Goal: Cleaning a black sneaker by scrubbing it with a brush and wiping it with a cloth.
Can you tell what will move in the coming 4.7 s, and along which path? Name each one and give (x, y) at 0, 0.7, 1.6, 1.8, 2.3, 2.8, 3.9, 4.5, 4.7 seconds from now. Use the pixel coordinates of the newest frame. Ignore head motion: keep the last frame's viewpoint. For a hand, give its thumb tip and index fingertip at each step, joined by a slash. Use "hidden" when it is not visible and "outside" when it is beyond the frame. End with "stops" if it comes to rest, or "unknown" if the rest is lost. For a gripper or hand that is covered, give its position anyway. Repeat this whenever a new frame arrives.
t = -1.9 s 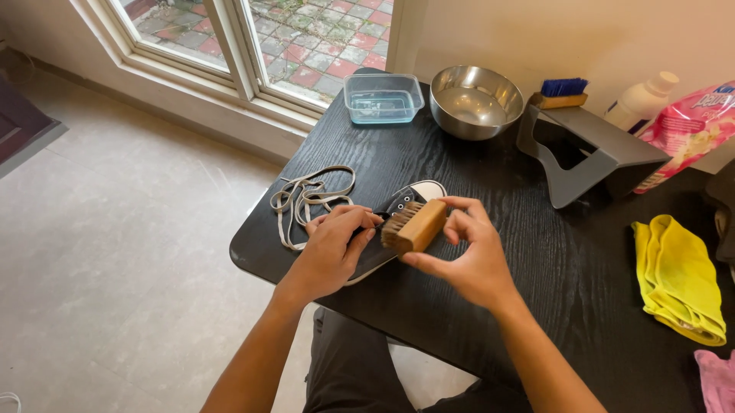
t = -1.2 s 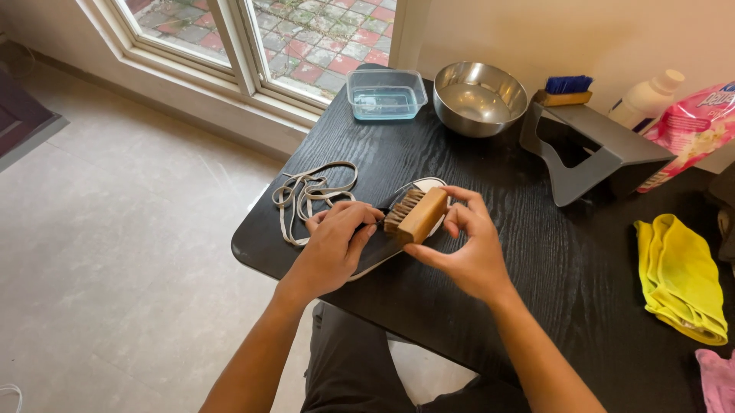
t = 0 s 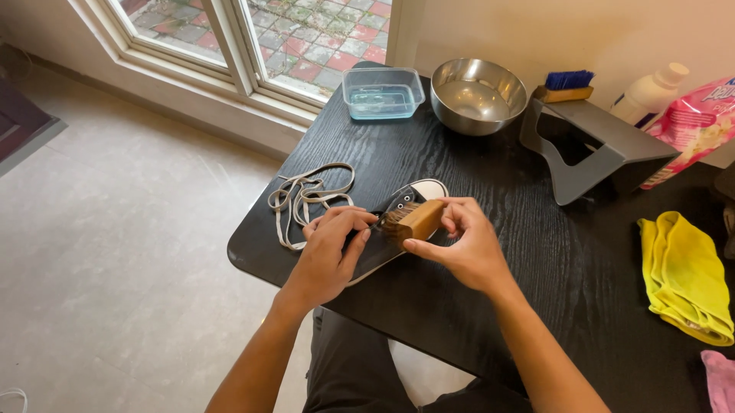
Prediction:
wooden brush with brown bristles: (417, 221) (425, 216) (437, 208) (399, 235) (359, 270) (366, 284) (402, 245) (455, 199) (424, 218)
left hand: (366, 232)/(369, 239) (374, 232)/(374, 240) (371, 230)/(367, 237) (371, 227)/(368, 235) (337, 291)/(326, 245) (342, 292)/(329, 252) (350, 286)/(338, 239) (353, 287)/(341, 239) (356, 285)/(344, 237)
right hand: (409, 245)/(455, 237) (410, 243)/(456, 236) (423, 235)/(462, 226) (388, 269)/(435, 254) (355, 308)/(388, 300) (356, 323)/(397, 306) (402, 278)/(445, 253) (441, 232)/(484, 220) (413, 250)/(454, 235)

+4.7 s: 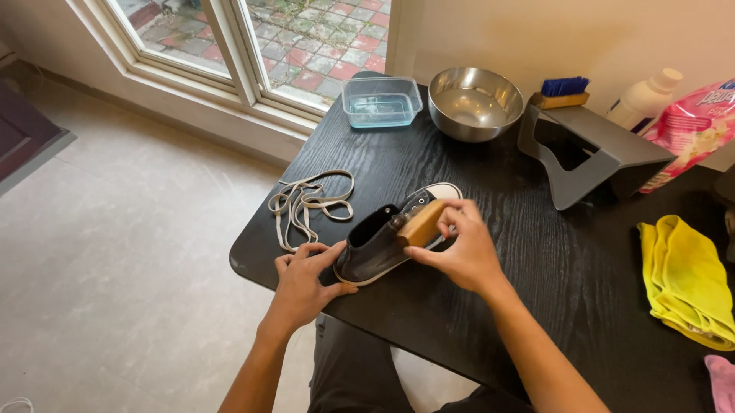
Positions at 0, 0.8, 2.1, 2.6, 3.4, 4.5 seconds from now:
black high-top sneaker with white toe cap: (392, 235) (402, 235) (435, 226) (450, 206) (445, 203) (451, 204)
wooden brush with brown bristles: (421, 223) (463, 214) (550, 172) (475, 89) (379, 93) (389, 64)
left hand: (355, 289)/(343, 243) (356, 284)/(346, 238) (416, 286)/(416, 271) (423, 234)/(423, 175) (420, 230)/(424, 186) (421, 233)/(425, 189)
right hand: (410, 255)/(451, 240) (467, 248)/(486, 218) (557, 197)/(602, 187) (470, 112)/(511, 85) (358, 99)/(396, 72) (386, 40)/(417, 49)

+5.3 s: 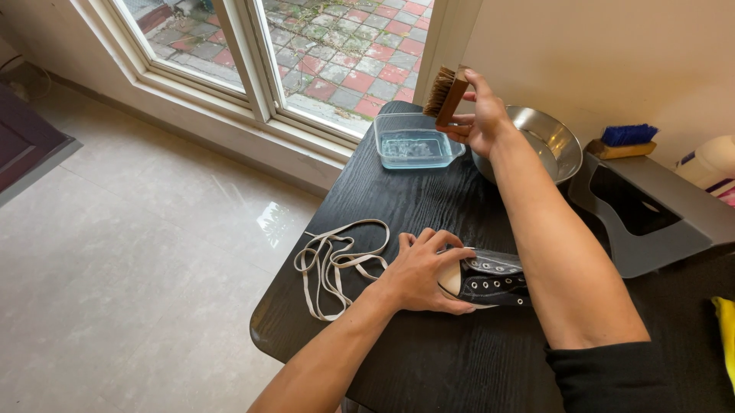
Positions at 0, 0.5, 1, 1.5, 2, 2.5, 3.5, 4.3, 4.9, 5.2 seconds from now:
black high-top sneaker with white toe cap: (514, 282) (515, 281) (514, 281) (507, 279) (507, 279) (504, 278) (532, 283) (538, 292) stops
wooden brush with brown bristles: (446, 95) (452, 88) (455, 88) (429, 119) (435, 104) (434, 115) (550, 99) (683, 295) (626, 303) (615, 301)
left hand: (470, 313)/(474, 256) (471, 312)/(475, 256) (471, 312)/(475, 257) (469, 312)/(472, 256) (469, 312)/(474, 257) (468, 311)/(473, 258) (482, 313)/(488, 259) (583, 281)/(573, 275) (584, 289)/(578, 291) (581, 288)/(575, 291)
right hand: (466, 73)/(460, 95) (475, 67)/(463, 92) (475, 68)/(465, 85) (409, 125)/(441, 101) (415, 115)/(455, 59) (413, 126)/(432, 101) (602, 97)/(533, 107) (721, 320)/(717, 299) (591, 327)/(661, 329) (586, 328)/(654, 334)

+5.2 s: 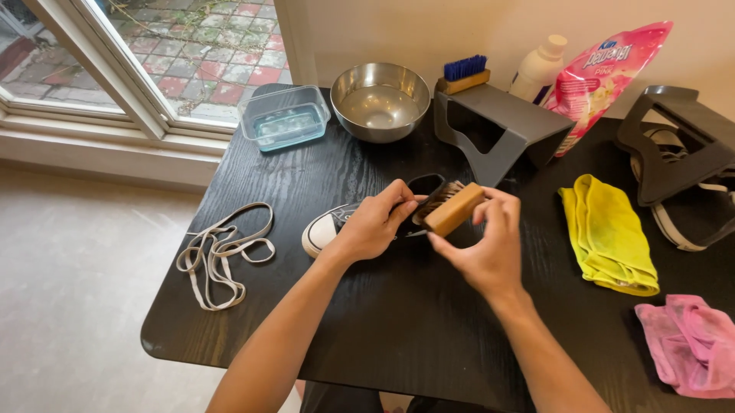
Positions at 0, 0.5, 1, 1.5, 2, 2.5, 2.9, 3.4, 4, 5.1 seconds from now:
black high-top sneaker with white toe cap: (382, 218) (377, 217) (373, 220) (368, 222) (364, 222) (366, 222) (366, 224) (372, 225) (373, 227) (376, 231)
wooden brush with brown bristles: (450, 208) (429, 223) (443, 212) (431, 229) (450, 205) (409, 232) (413, 229) (442, 200) (420, 215) (411, 229)
left hand: (416, 204)/(415, 208) (405, 196)/(402, 206) (403, 205)/(400, 211) (399, 200)/(399, 208) (401, 199)/(400, 205) (392, 196)/(391, 202) (393, 193)/(393, 202) (379, 214)/(382, 209) (382, 212)/(394, 203) (387, 201)/(398, 195)
right hand: (435, 238)/(481, 225) (420, 263)/(461, 245) (432, 248)/(477, 238) (424, 262)/(459, 248) (434, 235)/(474, 229) (399, 270)/(441, 254) (406, 269)/(448, 253) (426, 231)/(473, 228) (409, 251)/(454, 242) (405, 259)/(437, 252)

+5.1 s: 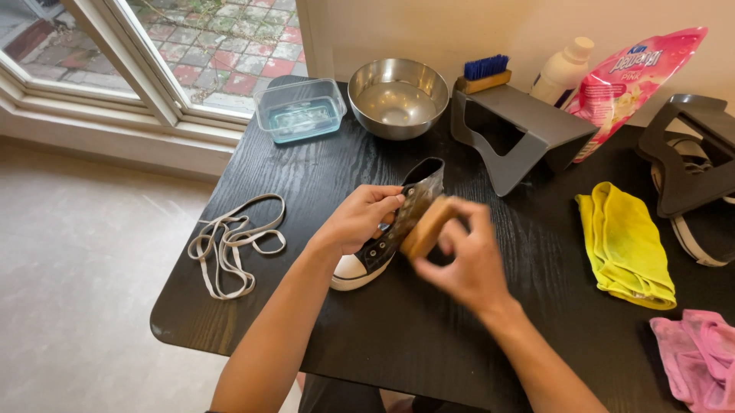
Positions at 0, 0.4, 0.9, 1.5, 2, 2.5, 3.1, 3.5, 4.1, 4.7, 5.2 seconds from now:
wooden brush with brown bristles: (425, 228) (423, 232) (434, 213) (435, 228) (457, 204) (445, 218) (405, 244) (430, 223) (437, 218) (469, 205) (448, 211)
left hand: (402, 199)/(412, 193) (404, 196)/(414, 188) (411, 194)/(422, 183) (392, 206)/(404, 202) (392, 208)/(407, 217) (394, 200)/(406, 202) (396, 195)/(409, 199) (397, 203)/(406, 203) (405, 211)/(415, 198) (392, 215)/(403, 208) (343, 284)/(324, 238)
right hand: (417, 258)/(451, 253) (415, 262)/(451, 256) (421, 244)/(464, 241) (430, 267)/(473, 244) (443, 237)/(493, 229) (430, 249)/(474, 238) (392, 277)/(435, 259) (416, 259)/(469, 250) (427, 255)/(479, 241) (456, 235)/(489, 220) (433, 241)/(475, 230)

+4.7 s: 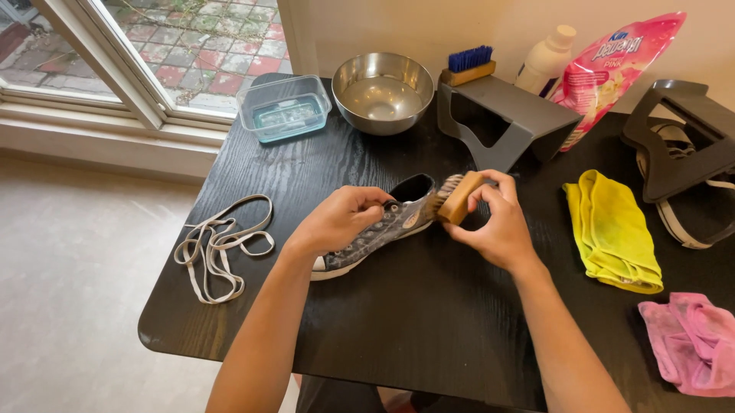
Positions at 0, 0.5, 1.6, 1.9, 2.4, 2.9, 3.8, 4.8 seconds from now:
wooden brush with brown bristles: (456, 197) (434, 205) (342, 270) (348, 270) (398, 247) (349, 226) hidden (246, 176)
yellow cloth: (612, 232) (612, 232) (612, 232) (612, 232) (612, 232) (612, 232) (612, 232) (577, 225)
left hand: (378, 211)/(390, 203) (331, 282)/(310, 237) (356, 306)/(307, 263) (351, 306)/(305, 264) (355, 316)/(316, 263) (349, 262)/(325, 225) (311, 169)/(295, 153) (424, 168)/(410, 188)
right hand: (444, 228)/(476, 211) (421, 235)/(462, 222) (365, 307)/(363, 261) (371, 309)/(368, 263) (400, 285)/(444, 252) (374, 282)/(417, 249) (630, 222)/(648, 225) (593, 230)/(591, 205)

